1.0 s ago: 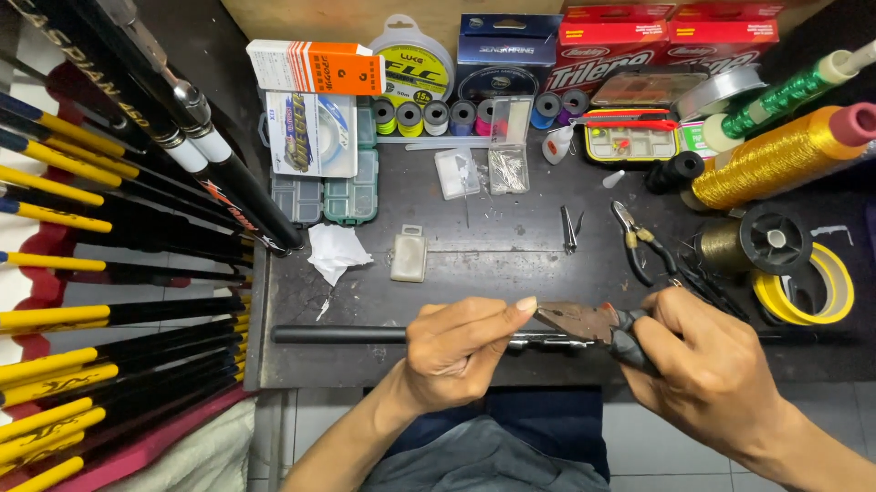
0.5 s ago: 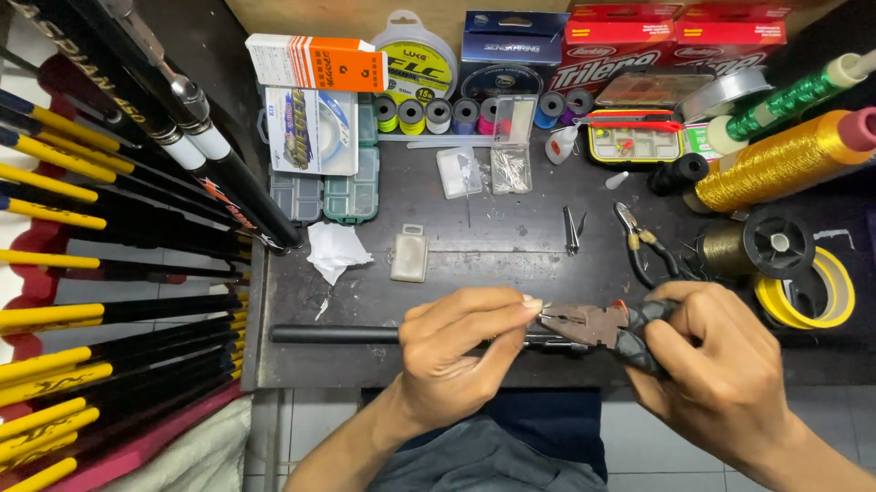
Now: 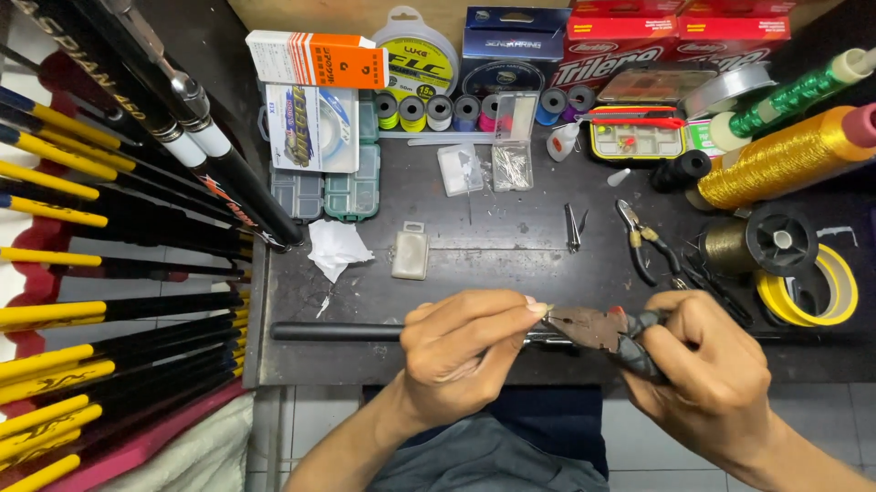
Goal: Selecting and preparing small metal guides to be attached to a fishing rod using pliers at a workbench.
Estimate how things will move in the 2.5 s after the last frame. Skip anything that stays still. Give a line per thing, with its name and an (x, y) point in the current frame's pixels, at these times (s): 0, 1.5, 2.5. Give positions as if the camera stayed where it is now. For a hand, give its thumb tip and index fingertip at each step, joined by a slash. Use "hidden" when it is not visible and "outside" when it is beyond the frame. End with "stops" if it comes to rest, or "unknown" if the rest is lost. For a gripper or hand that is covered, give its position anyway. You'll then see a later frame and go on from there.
thin straight metal wire: (504, 336) (517, 329) (511, 291)
left hand: (531, 309)/(537, 310) (539, 301)/(553, 305) (440, 247)/(416, 233)
right hand: (626, 327)/(678, 370) (599, 360)/(642, 339) (619, 335)/(612, 331)

